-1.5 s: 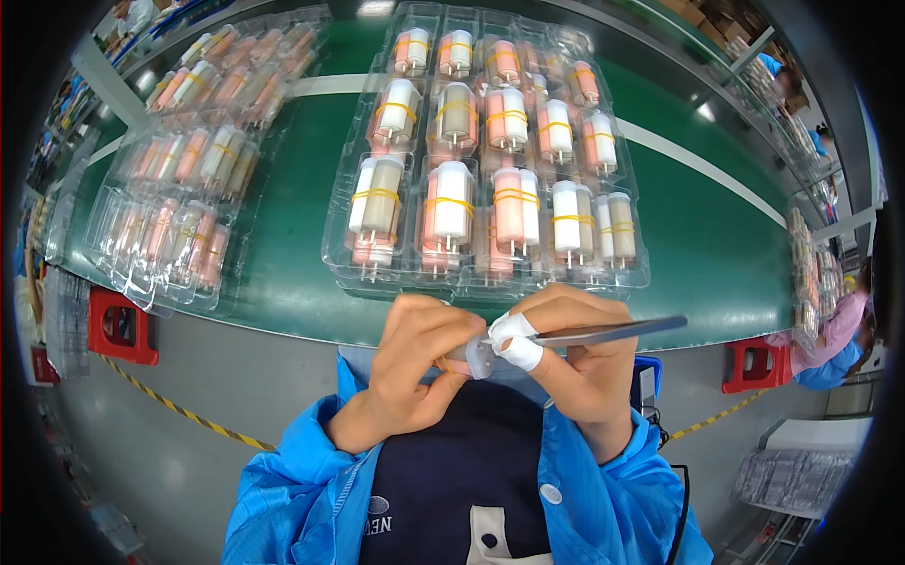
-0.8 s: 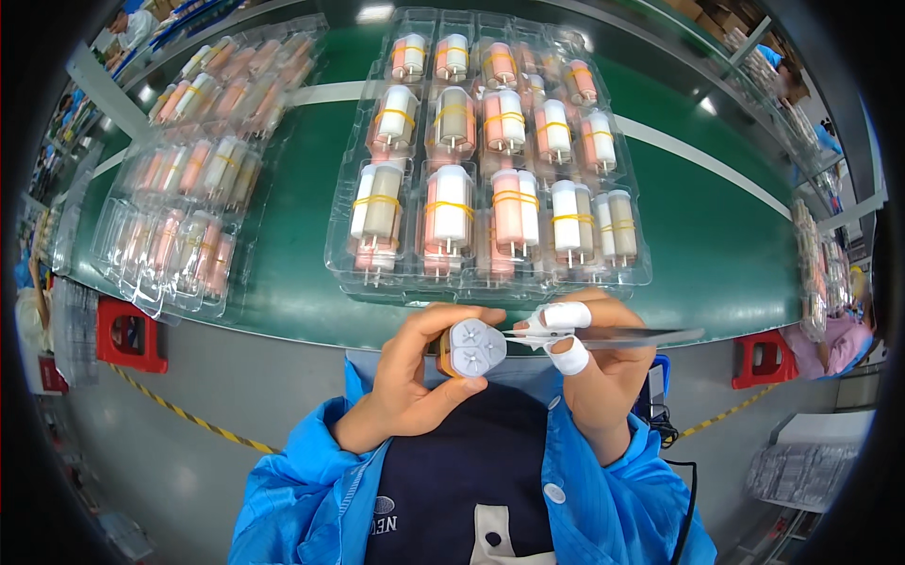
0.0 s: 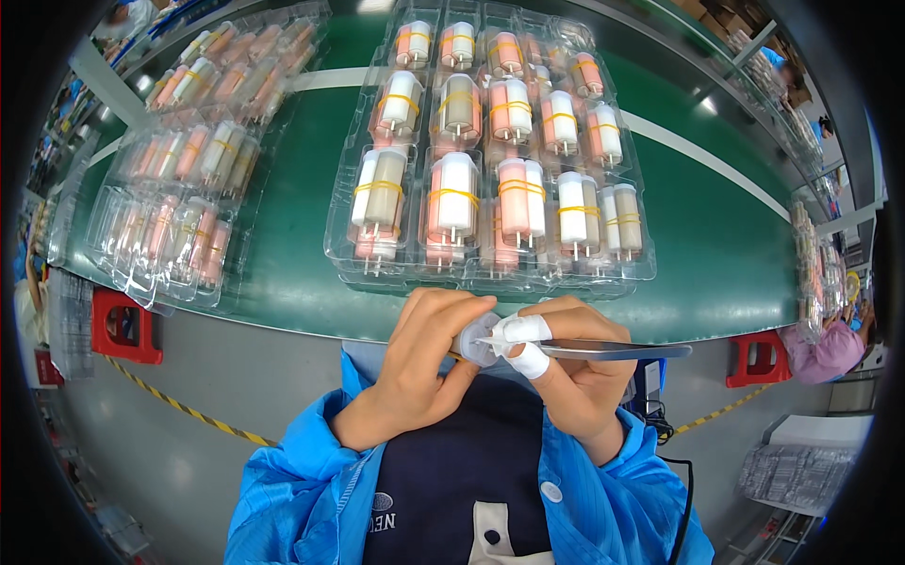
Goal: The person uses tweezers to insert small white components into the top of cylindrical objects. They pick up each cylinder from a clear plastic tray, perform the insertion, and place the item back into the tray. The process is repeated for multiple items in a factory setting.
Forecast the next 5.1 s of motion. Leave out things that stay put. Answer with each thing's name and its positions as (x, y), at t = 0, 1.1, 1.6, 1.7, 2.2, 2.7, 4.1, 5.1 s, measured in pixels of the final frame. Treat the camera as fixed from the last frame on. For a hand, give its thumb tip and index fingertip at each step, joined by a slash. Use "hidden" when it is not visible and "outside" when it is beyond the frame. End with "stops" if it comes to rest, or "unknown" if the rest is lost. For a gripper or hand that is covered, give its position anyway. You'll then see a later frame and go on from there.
metal tweezers with white tips: (587, 349) (592, 344) (592, 345) (591, 346) (591, 312) (586, 318) (584, 331) (594, 334)
rubber-banded three-cylinder bundle with cap: (475, 342) (474, 342) (473, 342) (472, 340) (485, 353) (467, 337) (472, 335) (461, 327)
left hand: (480, 351)/(493, 300) (478, 355)/(487, 300) (480, 353)/(488, 300) (480, 353)/(488, 299) (466, 353)/(495, 311) (490, 354)/(474, 299) (456, 345)/(481, 294) (477, 363)/(478, 285)
right hand: (513, 352)/(515, 327) (521, 343)/(525, 316) (523, 342)/(527, 319) (520, 341)/(524, 318) (522, 333)/(515, 319) (525, 336)/(531, 300) (509, 330)/(514, 311) (528, 341)/(537, 309)

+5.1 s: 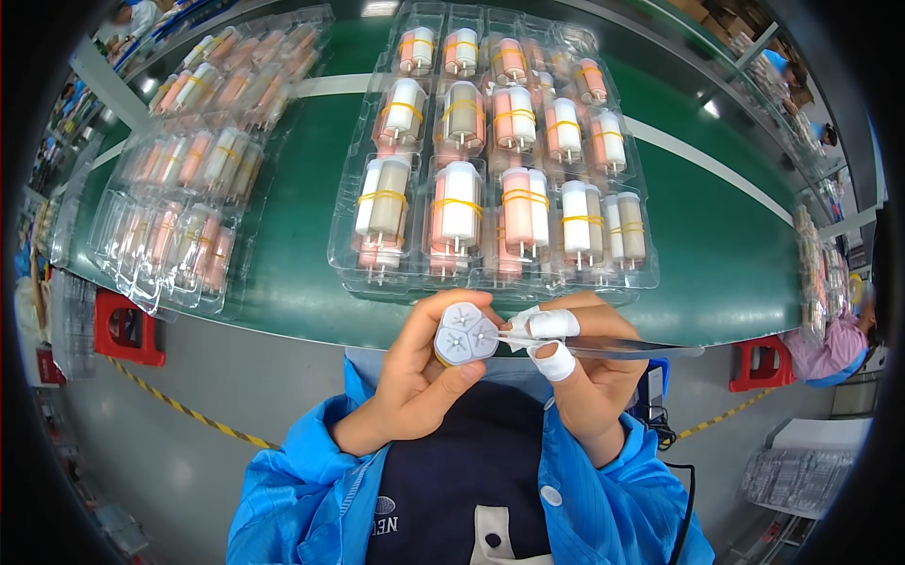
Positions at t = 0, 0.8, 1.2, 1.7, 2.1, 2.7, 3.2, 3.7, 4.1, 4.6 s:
metal tweezers with white tips: (597, 345) (601, 347) (598, 344) (605, 344) (601, 350) (598, 335) (611, 330) (604, 348) stops
rubber-banded three-cylinder bundle with cap: (464, 336) (474, 345) (474, 346) (480, 347) (477, 347) (484, 348) (465, 328) (467, 332) (472, 341) (478, 349)
left hand: (480, 372)/(481, 294) (481, 354)/(472, 311) (478, 350)/(475, 315) (468, 354)/(486, 312) (465, 354)/(484, 313) (459, 352)/(489, 316) (478, 362)/(466, 292) (468, 368)/(477, 288) (485, 372)/(478, 295) (480, 365)/(479, 306)
right hand: (531, 351)/(540, 320) (529, 346)/(541, 320) (530, 343)/(539, 320) (534, 343)/(540, 319) (531, 344)/(537, 324) (523, 337)/(521, 320) (542, 337)/(548, 310) (529, 348)/(537, 319) (526, 349)/(531, 324) (522, 346)/(525, 329)

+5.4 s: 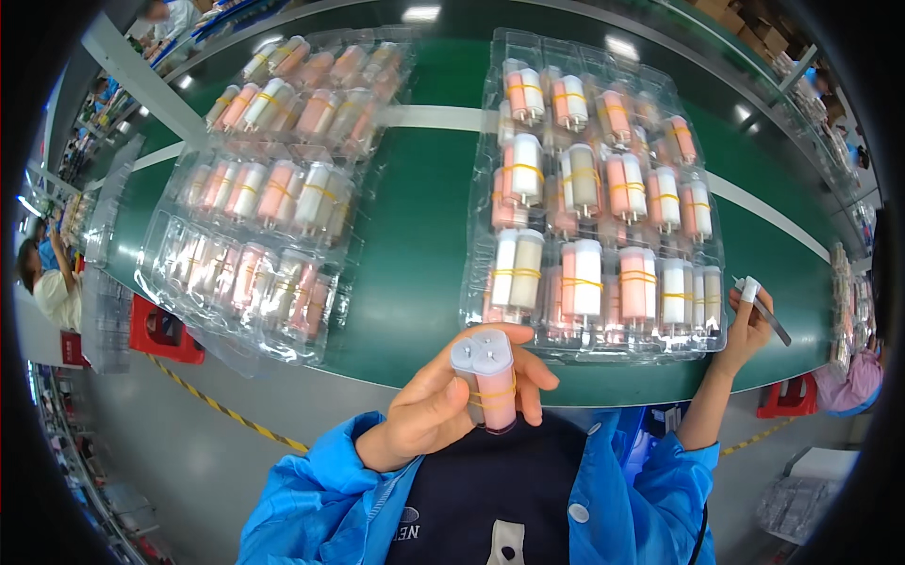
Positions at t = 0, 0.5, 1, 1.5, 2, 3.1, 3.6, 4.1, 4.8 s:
metal tweezers with white tips: (764, 309) (756, 308) (749, 308) (746, 315) (734, 316) (745, 321) (746, 308) (746, 314) (766, 385)
rubber-banded three-cylinder bundle with cap: (488, 377) (517, 393) (546, 407) (543, 390) (521, 27) (525, 54) stops
rubber-banded three-cylinder bundle with cap: (269, 105) (269, 105) (269, 105) (269, 105) (269, 105) (269, 105) (269, 105) (254, 92) (583, 426)
left hand: (455, 382)/(527, 327) (518, 438)/(541, 353) (542, 429)/(580, 405) (535, 399)/(593, 393) (553, 41)/(525, 15) (482, 263)/(474, 194) (261, 115)/(249, 101) (254, 99)/(237, 91) (577, 455)/(585, 390)
right hand: (750, 290)/(750, 282) (737, 289)/(736, 280) (729, 288)/(729, 279) (722, 294)/(724, 285) (713, 301)/(715, 293) (721, 303)/(720, 296) (725, 296)/(727, 290) (728, 303)/(727, 300) (749, 376)/(752, 351)

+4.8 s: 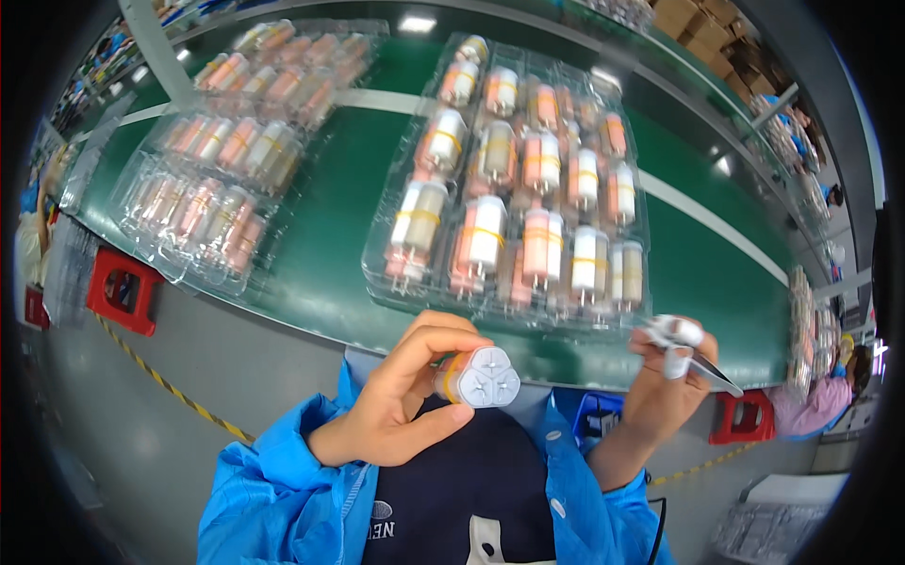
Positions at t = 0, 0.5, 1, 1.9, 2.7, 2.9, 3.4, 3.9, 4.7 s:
metal tweezers with white tips: (699, 362) (582, 394) (576, 386) (575, 380) (579, 381) (578, 381) (570, 372) (571, 374) (576, 351)
rubber-banded three-cylinder bundle with cap: (475, 377) (467, 378) (463, 375) (463, 371) (463, 364) (468, 367) stops
left hand: (468, 409)/(479, 339) (471, 409)/(482, 348) (473, 405)/(482, 345) (471, 398)/(477, 344) (478, 387)/(467, 331) (476, 390)/(481, 333) (471, 383)/(478, 333) stops
right hand: (676, 350)/(679, 325) (517, 396)/(529, 365) (517, 384)/(524, 356) (515, 373)/(518, 354) (519, 379)/(526, 355) (513, 378)/(520, 353) (508, 369)/(514, 348) (510, 368)/(518, 348) (515, 361)/(515, 344)

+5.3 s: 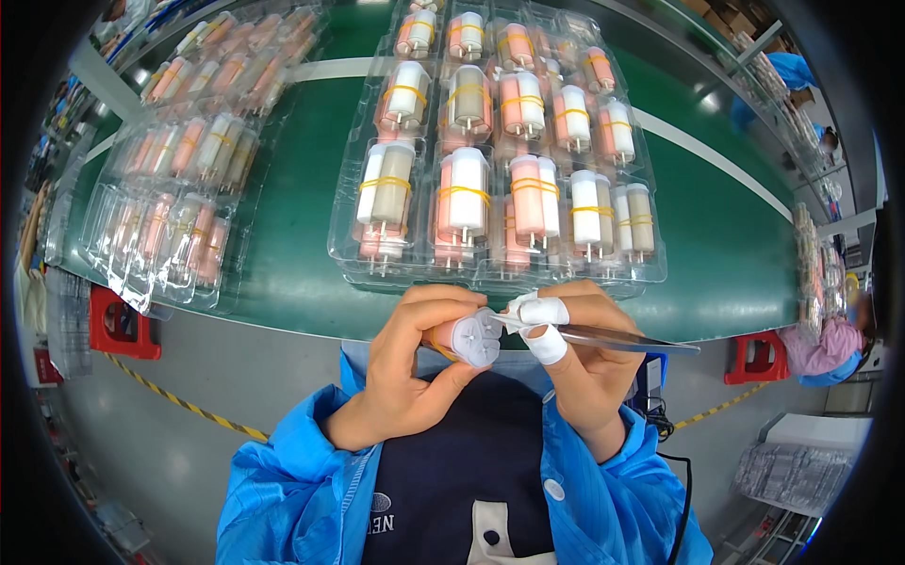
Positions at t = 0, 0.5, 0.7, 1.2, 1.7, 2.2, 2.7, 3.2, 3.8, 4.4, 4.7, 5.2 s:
metal tweezers with white tips: (594, 336) (590, 344) (590, 340) (587, 348) (583, 352) (587, 313) (581, 318) (600, 349) (589, 344) (587, 332) stops
rubber-banded three-cylinder bundle with cap: (464, 338) (465, 340) (465, 341) (465, 343) (464, 341) (478, 359) (453, 343) (471, 338) stops
left hand: (481, 359)/(469, 305) (478, 357)/(465, 311) (478, 357)/(464, 313) (477, 362)/(466, 317) (475, 361)/(464, 313) (467, 362)/(483, 332) (481, 383)/(459, 307) (486, 353)/(466, 311) (480, 347)/(470, 309) (472, 350)/(474, 308) stops
right hand: (524, 336)/(531, 309) (517, 344)/(520, 317) (519, 341)/(524, 316) (515, 345)/(517, 322) (513, 342)/(516, 322) (515, 334)/(508, 326) (523, 337)/(528, 301) (531, 350)/(543, 315) (513, 348)/(519, 321) stops

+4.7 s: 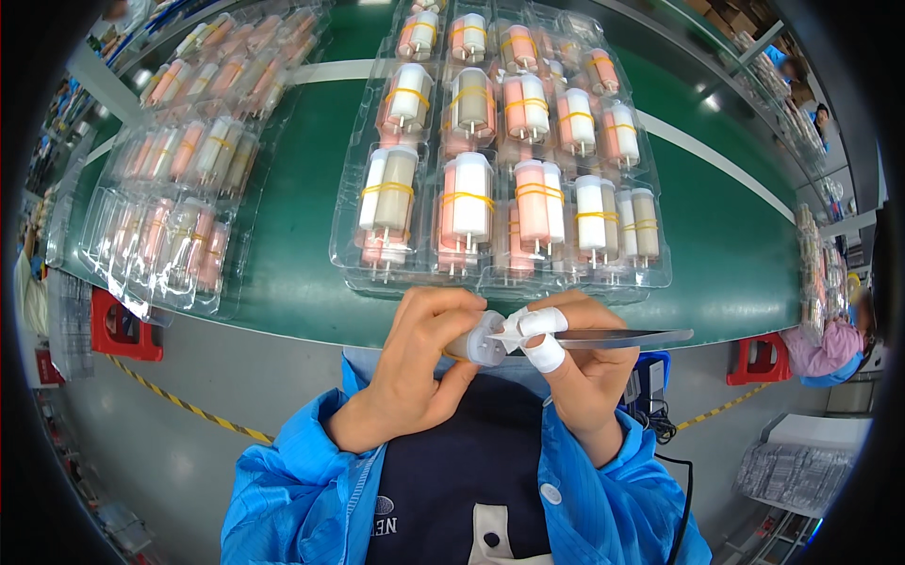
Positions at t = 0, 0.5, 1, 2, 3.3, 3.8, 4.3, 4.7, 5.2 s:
metal tweezers with white tips: (591, 338) (589, 338) (588, 340) (586, 337) (589, 351) (578, 317) (607, 314) (602, 314) (604, 339)
rubber-banded three-cylinder bundle with cap: (477, 339) (476, 339) (475, 340) (475, 341) (475, 344) (485, 359) (470, 341) (470, 336) (477, 348)
left hand: (476, 356)/(478, 315) (476, 356)/(479, 316) (477, 357)/(479, 317) (479, 359)/(478, 318) (484, 365)/(481, 320) (479, 366)/(495, 338) (487, 367)/(471, 313) (488, 368)/(472, 309) (490, 367)/(477, 319)
right hand: (522, 348)/(527, 325) (520, 347)/(525, 324) (518, 348)/(523, 328) (521, 349)/(522, 330) (519, 353)/(517, 332) (522, 348)/(515, 341) (553, 334)/(557, 300) (546, 332)/(555, 301) (533, 343)/(542, 317)

